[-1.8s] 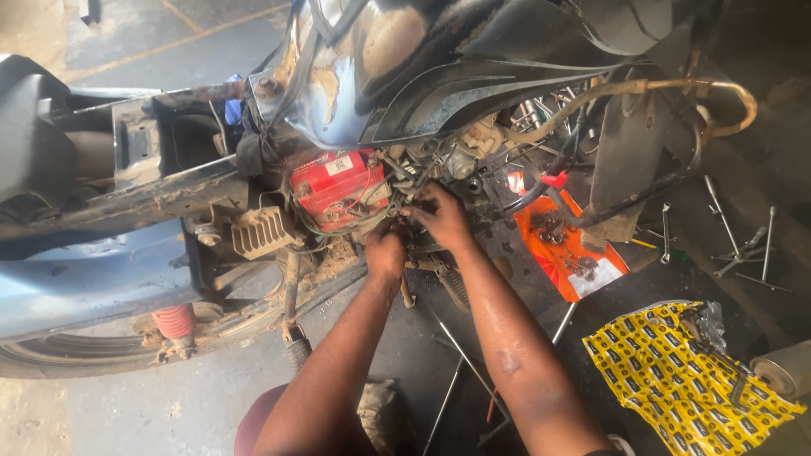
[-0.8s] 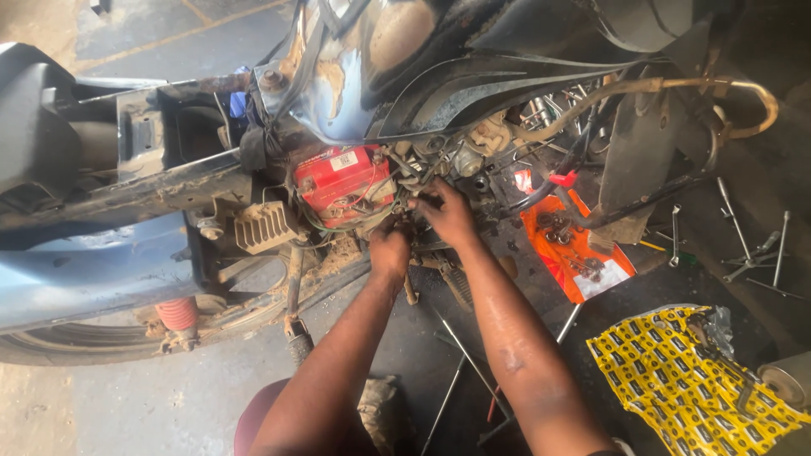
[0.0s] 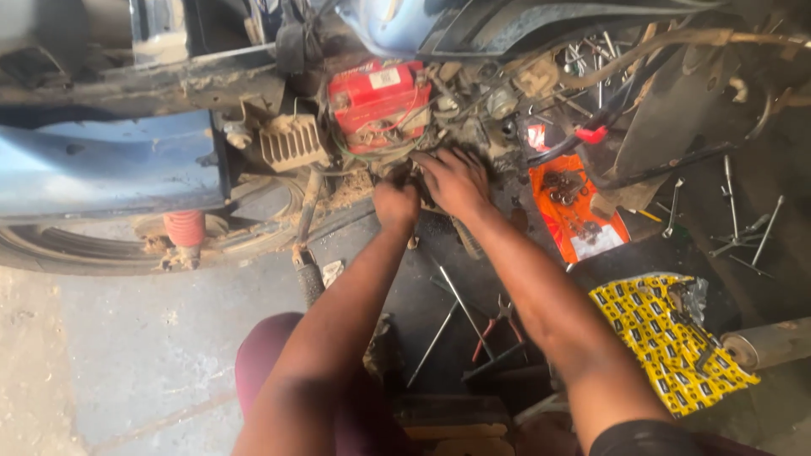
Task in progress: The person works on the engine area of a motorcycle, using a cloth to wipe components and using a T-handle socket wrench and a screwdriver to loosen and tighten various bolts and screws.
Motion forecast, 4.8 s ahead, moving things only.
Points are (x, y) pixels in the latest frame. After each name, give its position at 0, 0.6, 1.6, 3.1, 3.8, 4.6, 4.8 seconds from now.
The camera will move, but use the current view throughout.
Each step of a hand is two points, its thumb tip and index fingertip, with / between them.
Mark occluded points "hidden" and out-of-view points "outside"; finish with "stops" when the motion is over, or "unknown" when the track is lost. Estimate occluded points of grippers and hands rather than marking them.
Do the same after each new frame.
green-handled T socket wrench: (436, 338) (436, 338) (436, 338) (436, 338) (436, 338) (436, 338) (455, 299)
dark-handled T socket wrench: (466, 313) (466, 313) (466, 313) (466, 313) (466, 313) (466, 313) (471, 274)
small hammer: hidden (529, 370) (529, 370) hidden hidden (503, 363) (500, 347)
left hand: (408, 179)/(406, 165) (412, 173)/(406, 167) (407, 176)/(409, 165) (426, 154)/(418, 152) (474, 270)/(471, 265) (431, 335)/(424, 329) (436, 323)/(430, 317)
right hand: (426, 170)/(419, 155) (421, 165)/(414, 153) (428, 164)/(415, 155) (448, 125)/(454, 123) (526, 316)/(530, 315) (529, 346)/(549, 349) (526, 326)/(544, 322)

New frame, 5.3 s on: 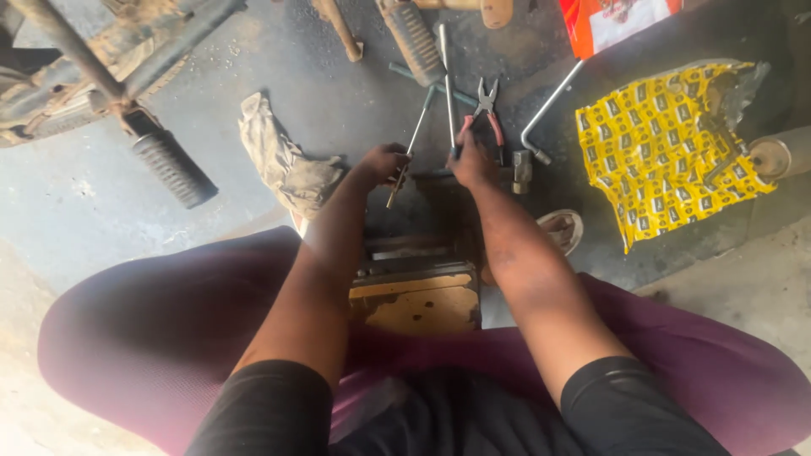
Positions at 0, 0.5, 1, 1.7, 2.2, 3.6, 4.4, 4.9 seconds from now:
green-handled T socket wrench: (416, 134) (413, 147) (449, 224) (341, 92) (317, 52) outside outside outside
dark-handled T socket wrench: (449, 91) (451, 148) (460, 184) stops
left hand: (408, 156)/(408, 154) (412, 167)/(417, 170) (402, 214)/(403, 201) (354, 15)/(361, 7) (333, 10)/outside (486, 112)/(480, 77) (477, 5)/outside (403, 64)/(487, 94)
right hand: (449, 161)/(463, 131) (475, 195)/(487, 188) (499, 194)/(486, 193) (380, 165)/(373, 145) (396, 121)/(370, 114) (471, 117)/(453, 98) (488, 82)/(481, 62) (505, 69)/(512, 49)

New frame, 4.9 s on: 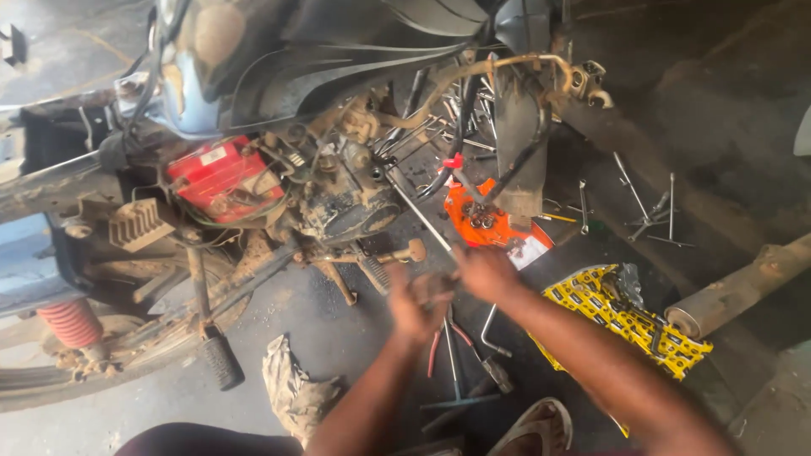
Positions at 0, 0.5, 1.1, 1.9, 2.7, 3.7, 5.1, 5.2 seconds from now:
green-handled T socket wrench: (423, 222) (426, 245) (437, 251) (400, 270) (402, 275) (399, 273) (394, 286) (390, 285)
left hand: (390, 269)/(443, 276) (435, 261)/(419, 235) (468, 282)/(473, 292) (405, 270)/(398, 253) (401, 280)/(391, 255) (398, 275)/(398, 267) (404, 309)/(400, 305) (425, 305)/(418, 301)
right hand: (459, 263)/(461, 252) (450, 296)/(445, 290) (452, 287)/(457, 274) (413, 304)/(408, 304) (403, 308)/(398, 306) (399, 309)/(399, 306) (402, 316)/(395, 317) (403, 318)/(398, 309)

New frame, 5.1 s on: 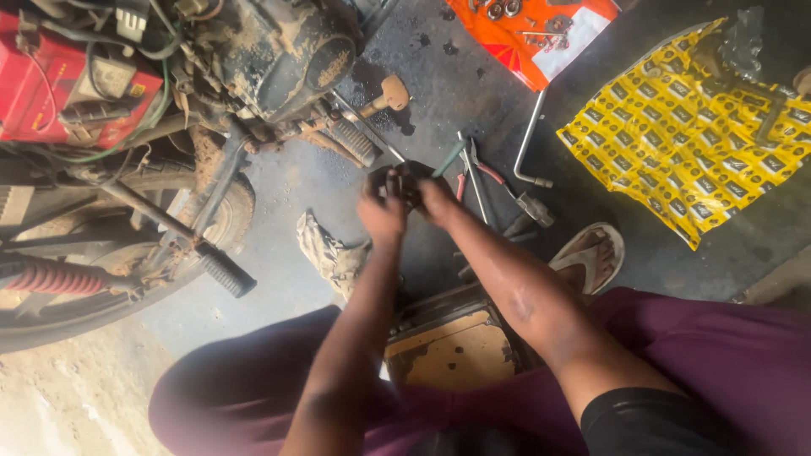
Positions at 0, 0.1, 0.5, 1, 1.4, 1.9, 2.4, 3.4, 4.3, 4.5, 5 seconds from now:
green-handled T socket wrench: (383, 143) (375, 145) (405, 162) (357, 155) (365, 164) (332, 168) (336, 153) (326, 159) (337, 152) (329, 147) (331, 144)
left hand: (399, 172)/(394, 165) (420, 163)/(412, 157) (361, 194)/(387, 179) (354, 155)/(326, 124) (425, 194)/(427, 189) (334, 163)/(328, 145) (354, 212)/(395, 201) (342, 210)/(365, 205) (354, 171)/(366, 163) (350, 174)/(361, 165) (347, 169)/(355, 161)
right hand: (403, 175)/(396, 177) (403, 179)/(397, 168) (435, 194)/(424, 169) (384, 204)/(380, 197) (396, 210)/(396, 182) (391, 232)/(381, 211) (406, 192)/(400, 177) (394, 205)/(383, 181) (411, 238)/(404, 217) (417, 235)/(410, 219) (404, 233)/(401, 222)

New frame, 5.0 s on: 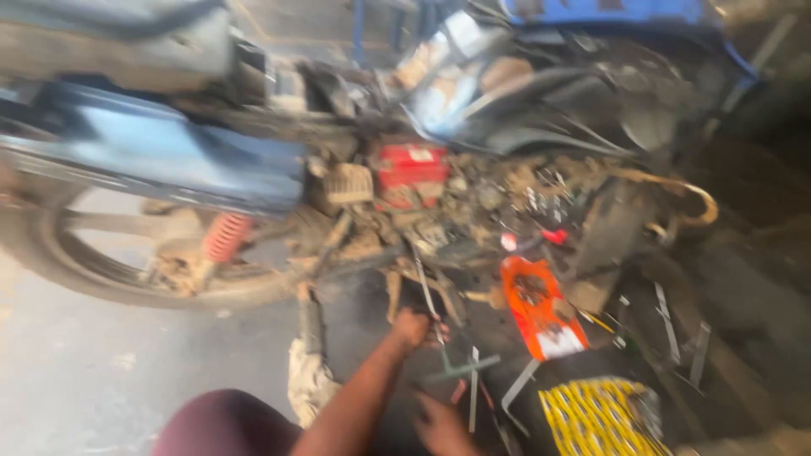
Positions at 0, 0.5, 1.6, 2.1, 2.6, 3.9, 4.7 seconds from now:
green-handled T socket wrench: (430, 301) (425, 317) (424, 332) (429, 328) (427, 326) (443, 313) (444, 308)
left hand: (426, 321)/(435, 320) (429, 326)/(435, 326) (424, 321)/(428, 317) (433, 324)/(426, 321) (429, 320)/(426, 318) (433, 290)/(439, 291) (443, 301)/(438, 299)
right hand: (443, 385)/(450, 375) (435, 419)/(436, 398) (436, 375)/(425, 363) (432, 376)/(425, 363) (433, 375)/(429, 365) (459, 339)/(441, 340) (455, 353)/(448, 350)

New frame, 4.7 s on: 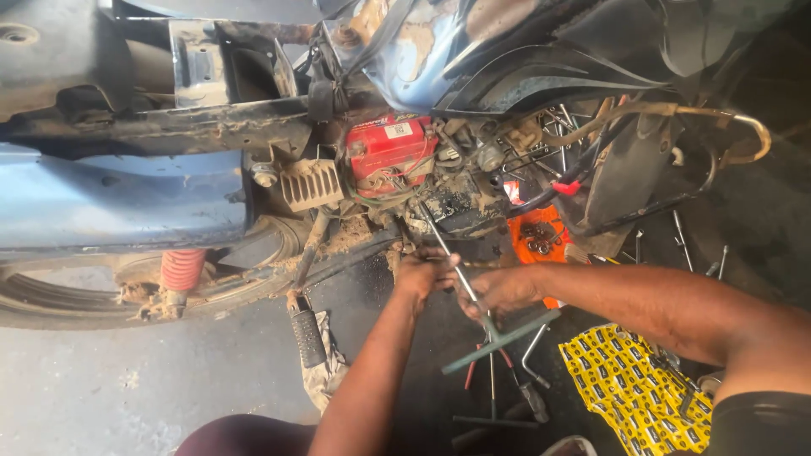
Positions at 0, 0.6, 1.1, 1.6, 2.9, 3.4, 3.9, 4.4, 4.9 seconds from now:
green-handled T socket wrench: (455, 266) (453, 271) (455, 274) (459, 272) (510, 268) (485, 261) (496, 269) (515, 263) (507, 247)
left hand: (453, 257)/(445, 253) (447, 255)/(447, 245) (450, 261)/(448, 251) (457, 259)/(450, 252) (508, 262)/(512, 254) (494, 238)/(495, 242) (491, 246)/(491, 247) (525, 273)/(529, 276) (529, 285)/(524, 280)
right hand: (473, 319)/(462, 312) (481, 321)/(459, 307) (479, 325)/(462, 309) (479, 328)/(466, 313) (532, 316)/(511, 310) (575, 363)/(562, 330) (557, 354)/(559, 341) (586, 330)/(581, 324) (526, 359)/(532, 337)

